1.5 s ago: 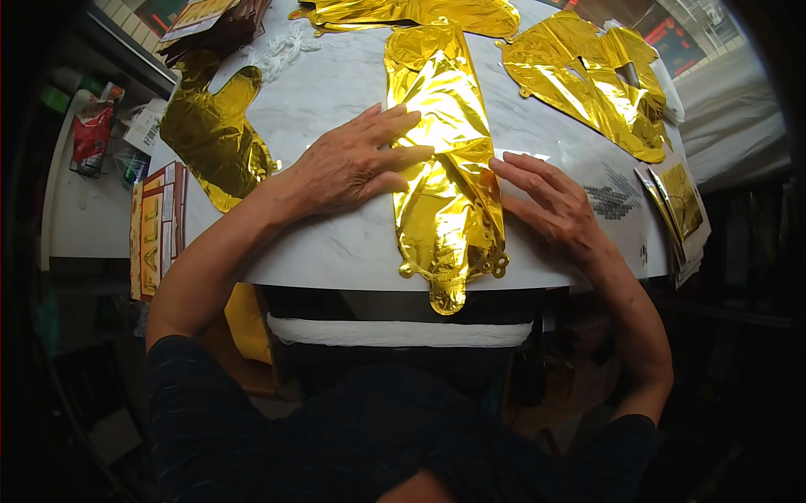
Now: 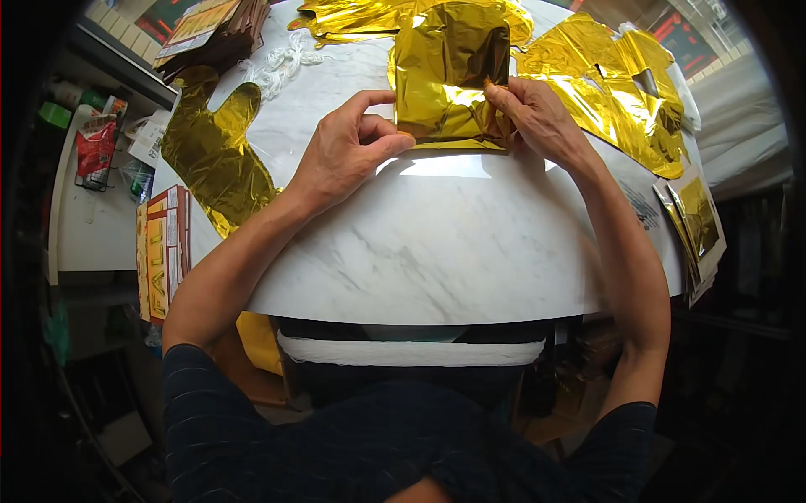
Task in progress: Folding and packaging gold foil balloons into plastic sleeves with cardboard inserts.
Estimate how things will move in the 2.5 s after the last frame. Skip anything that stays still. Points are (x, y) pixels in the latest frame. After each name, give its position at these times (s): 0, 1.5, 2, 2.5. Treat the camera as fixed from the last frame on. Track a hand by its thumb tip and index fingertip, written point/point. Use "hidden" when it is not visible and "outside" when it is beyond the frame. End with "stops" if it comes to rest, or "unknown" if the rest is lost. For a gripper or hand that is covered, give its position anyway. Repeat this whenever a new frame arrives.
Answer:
gold foil letter balloon: (452, 82) (443, 146) stops
left hand: (405, 143)/(396, 107) (391, 217)/(384, 164) (397, 158)/(377, 115) (393, 153)/(379, 105)
right hand: (486, 87)/(500, 115) (488, 214)/(497, 174) (486, 211)/(495, 179) (482, 210)/(495, 163)

